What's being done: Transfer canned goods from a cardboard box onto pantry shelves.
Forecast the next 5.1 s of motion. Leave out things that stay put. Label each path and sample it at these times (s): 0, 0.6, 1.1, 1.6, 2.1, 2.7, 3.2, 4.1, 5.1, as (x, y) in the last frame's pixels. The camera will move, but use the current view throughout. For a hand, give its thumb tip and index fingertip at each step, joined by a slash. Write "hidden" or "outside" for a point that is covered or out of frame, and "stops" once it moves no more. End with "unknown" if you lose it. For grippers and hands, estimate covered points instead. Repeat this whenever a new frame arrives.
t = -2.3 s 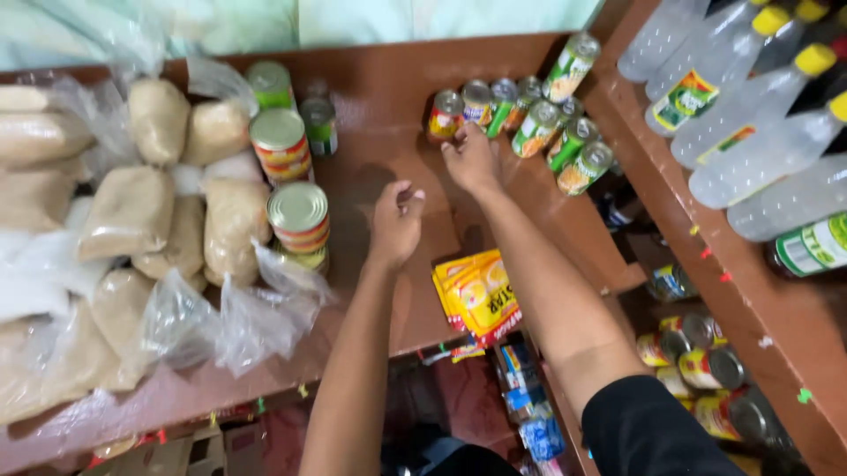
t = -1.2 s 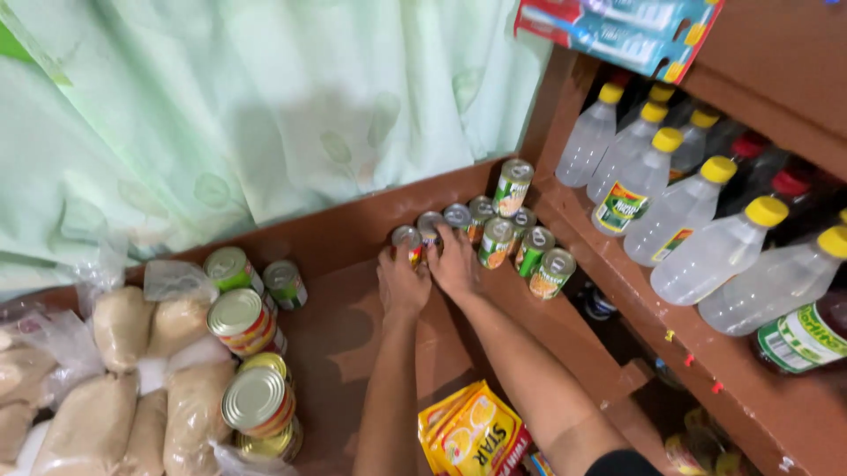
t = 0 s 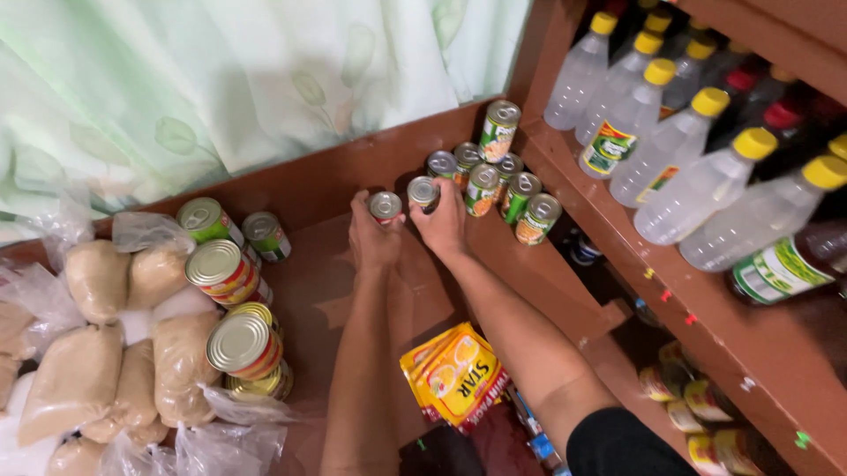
small red and yellow can: (385, 208) (424, 258) (567, 375) outside hidden hidden hidden hidden hidden
small can with dark and yellow label: (423, 193) (473, 252) (634, 407) outside hidden hidden hidden hidden hidden
left hand: (402, 216)/(364, 191) (440, 274)/(411, 229) (574, 394)/(560, 331) outside outside unknown
right hand: (414, 202)/(435, 184) (458, 257)/(490, 231) (603, 388)/(663, 382) outside unknown

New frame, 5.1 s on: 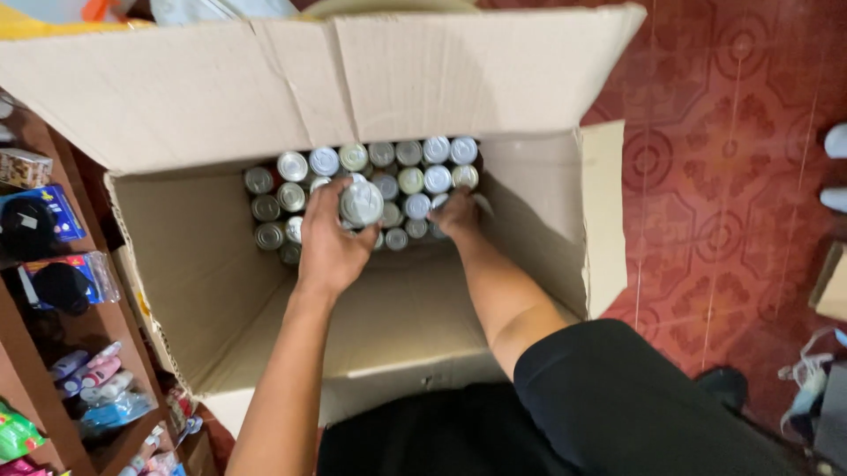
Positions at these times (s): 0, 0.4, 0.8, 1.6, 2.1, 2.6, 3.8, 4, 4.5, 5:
small red and yellow can: (360, 204) (380, 220) (418, 238) hidden hidden (479, 238) hidden hidden hidden hidden
left hand: (376, 222)/(348, 179) (392, 240)/(366, 187) (428, 256)/(411, 190) (410, 275)/(404, 246) (406, 255)/(397, 227) (395, 257)/(385, 230) outside outside outside outside
right hand: (428, 214)/(468, 187) (409, 215)/(415, 190) (436, 259)/(418, 209) (466, 248)/(465, 240) (470, 227)/(480, 223) (477, 251)/(487, 239) outside outside outside outside

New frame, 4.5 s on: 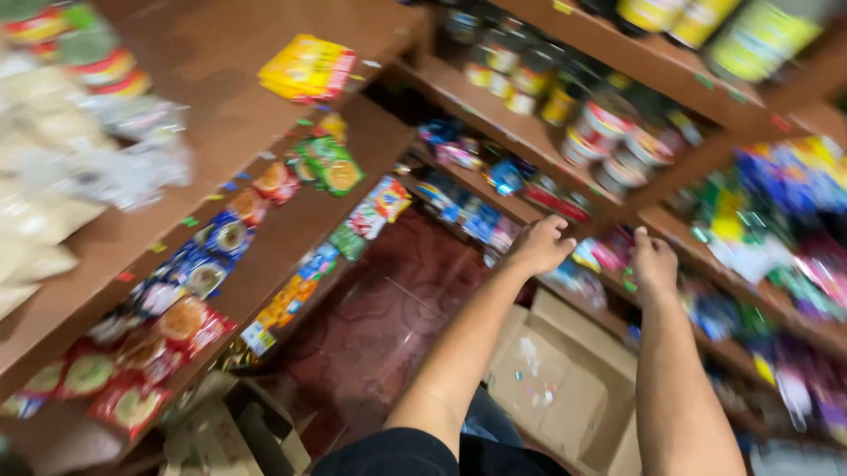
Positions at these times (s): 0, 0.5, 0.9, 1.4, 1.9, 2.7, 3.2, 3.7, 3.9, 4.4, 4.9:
green pull-tab can: hidden outside outside outside outside outside outside (337, 13) (341, 18) (376, 32) (489, 83)
green pull-tab can with food picture: hidden outside outside outside outside outside outside outside outside (409, 8) (521, 68)
left hand: (573, 242)/(563, 224) (459, 123)/(449, 116) (416, 69)/(406, 63) (364, 13)/(353, 6) outside outside outside outside outside (382, 18)/outside (493, 77)/(499, 45)
right hand: (643, 229)/(638, 242) (486, 104)/(489, 105) (425, 48)/(431, 54) outside outside outside outside outside outside (399, 18)/outside (507, 75)/(540, 61)

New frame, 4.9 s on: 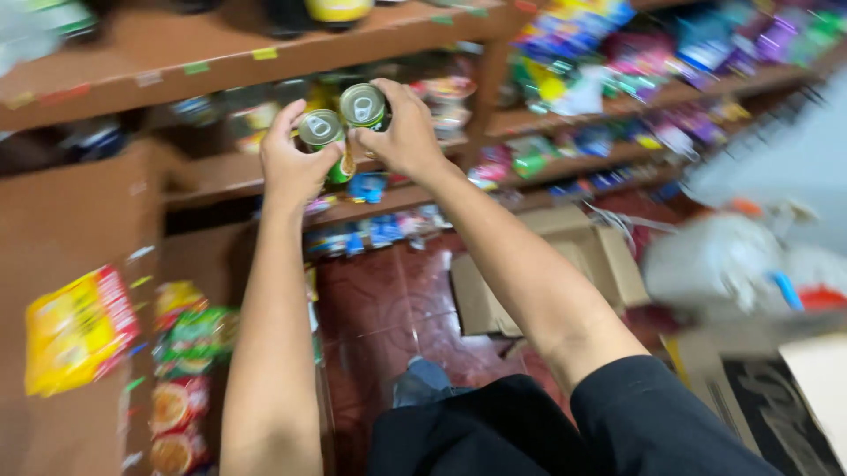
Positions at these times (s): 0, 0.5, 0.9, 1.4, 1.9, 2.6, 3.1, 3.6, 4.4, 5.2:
green pull-tab can: (326, 140) (544, 133) (782, 203) outside outside outside (837, 359) (834, 362) (801, 368) hidden
green pull-tab can with food picture: (364, 110) (631, 121) outside outside outside outside (761, 385) hidden hidden hidden
left hand: (338, 143)/(305, 103) (594, 135)/(588, 85) outside outside outside outside outside outside outside outside
right hand: (357, 130)/(375, 83) (640, 136)/(690, 99) outside outside outside outside (808, 398)/(816, 379) (766, 362)/(752, 348) (789, 377)/(792, 371) (783, 379)/(786, 372)

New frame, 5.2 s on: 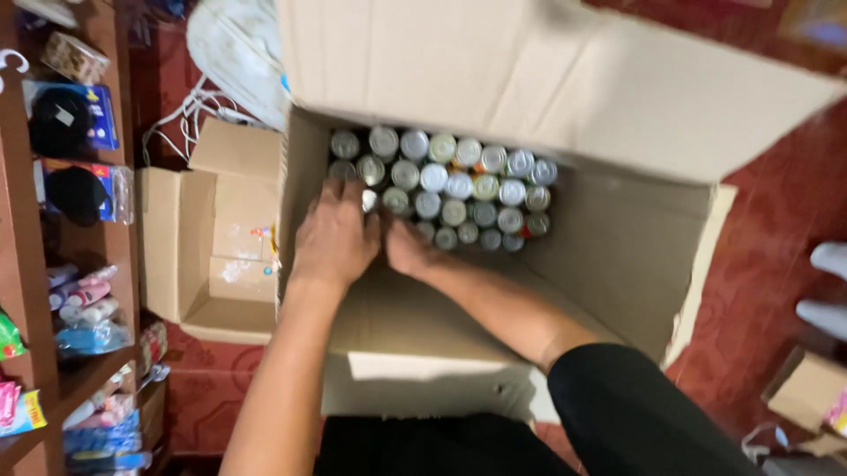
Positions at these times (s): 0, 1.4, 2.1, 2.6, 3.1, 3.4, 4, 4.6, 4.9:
left hand: (373, 217)/(355, 178) (398, 225)/(383, 194) (208, 432)/(166, 384) outside outside outside outside outside outside
right hand: (372, 225)/(368, 210) (390, 229)/(386, 206) (274, 259)/(294, 216) outside outside outside outside outside outside

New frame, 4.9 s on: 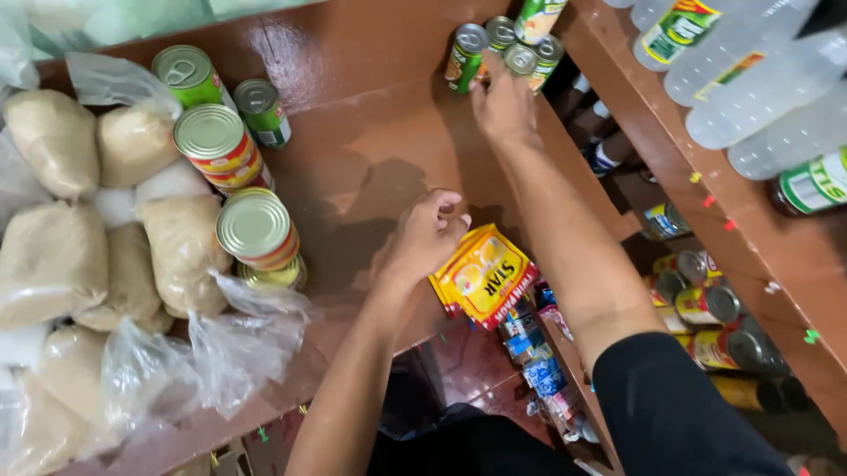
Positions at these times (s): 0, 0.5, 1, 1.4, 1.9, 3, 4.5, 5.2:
green Fresca can with silver lid: (464, 57) (462, 56) (427, 144) (423, 148) (425, 142) (546, 197) outside outside
green can with gold lid: (519, 63) (519, 63) (519, 63) (518, 72) (514, 87) (605, 223) outside outside
left hand: (463, 217)/(456, 197) (452, 184)/(443, 167) (453, 159)/(412, 124) (456, 157)/(428, 145) (456, 153)/(428, 136) (577, 235)/(554, 193) outside outside
right hand: (472, 84)/(484, 47) (469, 59)/(474, 52) (449, 138)/(455, 130) (498, 78)/(544, 51) (502, 85)/(540, 70) (590, 220)/(637, 211) outside outside

